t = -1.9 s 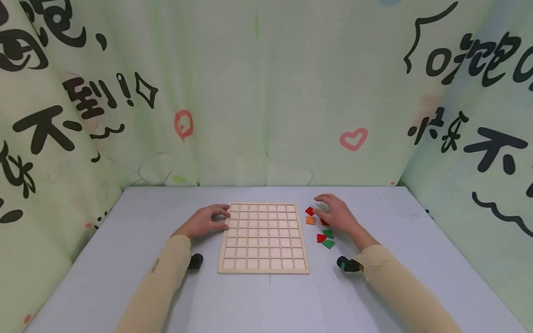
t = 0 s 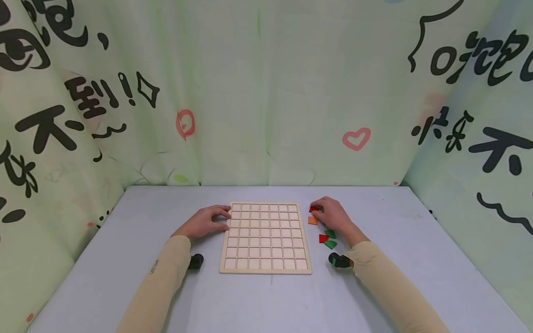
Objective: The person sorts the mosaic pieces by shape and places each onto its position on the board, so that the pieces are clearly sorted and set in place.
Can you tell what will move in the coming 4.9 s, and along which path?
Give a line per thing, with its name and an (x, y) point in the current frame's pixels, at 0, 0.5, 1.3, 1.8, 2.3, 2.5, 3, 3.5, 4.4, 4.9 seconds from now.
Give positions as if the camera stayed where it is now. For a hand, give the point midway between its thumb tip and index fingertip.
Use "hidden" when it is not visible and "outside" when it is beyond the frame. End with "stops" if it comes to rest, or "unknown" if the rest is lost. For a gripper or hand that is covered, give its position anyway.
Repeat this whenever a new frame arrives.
red square tile: (313, 208) (305, 204) (281, 208) (267, 210) (257, 217) (255, 219) stops
right hand: (318, 208) (310, 203) (287, 206) (274, 210) (263, 216) (262, 218) (261, 220) (262, 221) (263, 221) (265, 217)

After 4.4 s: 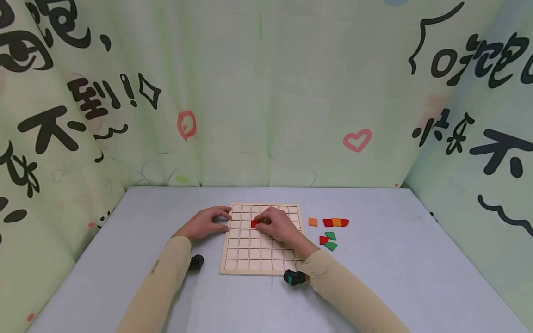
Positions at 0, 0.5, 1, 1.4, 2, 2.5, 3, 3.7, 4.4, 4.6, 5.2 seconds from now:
yellow-orange square tile: (336, 222) (336, 222) (336, 222) (336, 222) (336, 222) (336, 222) (336, 222) (336, 221) (336, 221) (337, 217) (332, 209)
right hand: (263, 222) (265, 218) (282, 213) (296, 213) (327, 211) (340, 211) (340, 215) (342, 219) (341, 219) (342, 216) (338, 208)

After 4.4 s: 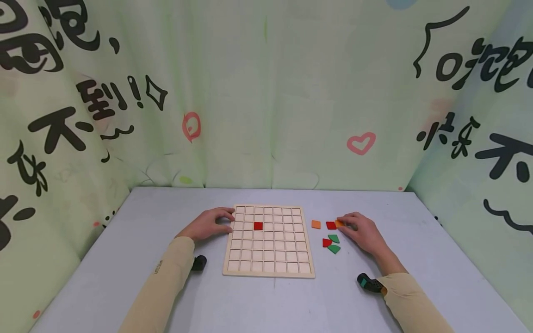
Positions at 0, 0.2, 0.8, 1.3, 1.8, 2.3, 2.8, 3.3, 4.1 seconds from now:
yellow-orange square tile: (340, 224) (341, 219) (336, 211) (316, 210) (290, 212) (275, 217) (270, 223) stops
right hand: (344, 222) (345, 218) (341, 210) (322, 209) (296, 211) (283, 215) (277, 220) stops

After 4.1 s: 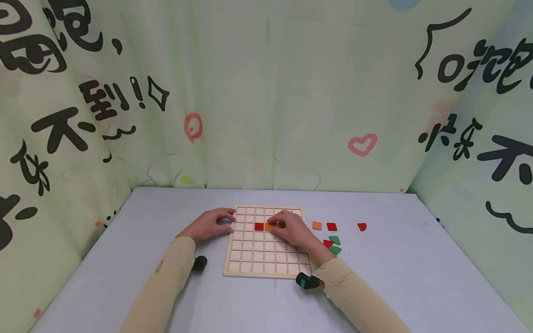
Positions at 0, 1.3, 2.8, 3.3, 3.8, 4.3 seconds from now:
right hand: (276, 224) (276, 225) (305, 216) (326, 218) (324, 224) (324, 224)

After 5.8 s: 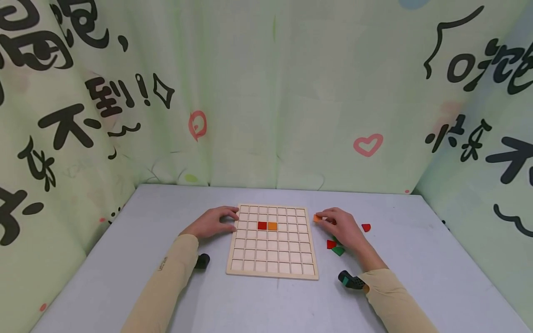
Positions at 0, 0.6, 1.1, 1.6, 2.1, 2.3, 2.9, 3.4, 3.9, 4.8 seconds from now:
orange square tile: (317, 218) (311, 217) (307, 218) (302, 220) (295, 224) (294, 225) (287, 227) stops
right hand: (323, 218) (317, 216) (312, 218) (308, 219) (301, 222) (299, 224) (293, 226) (290, 225) stops

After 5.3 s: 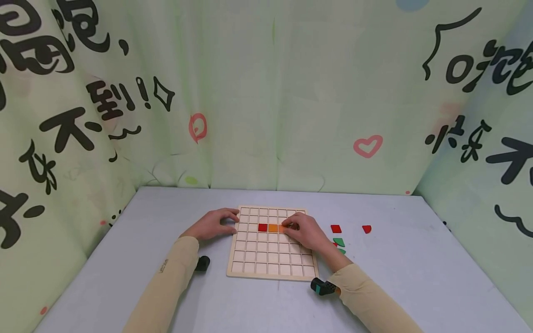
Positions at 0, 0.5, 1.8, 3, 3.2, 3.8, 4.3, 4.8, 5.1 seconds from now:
right hand: (289, 226) (289, 226) (321, 220) (360, 225) (356, 225) (347, 224) (344, 225) stops

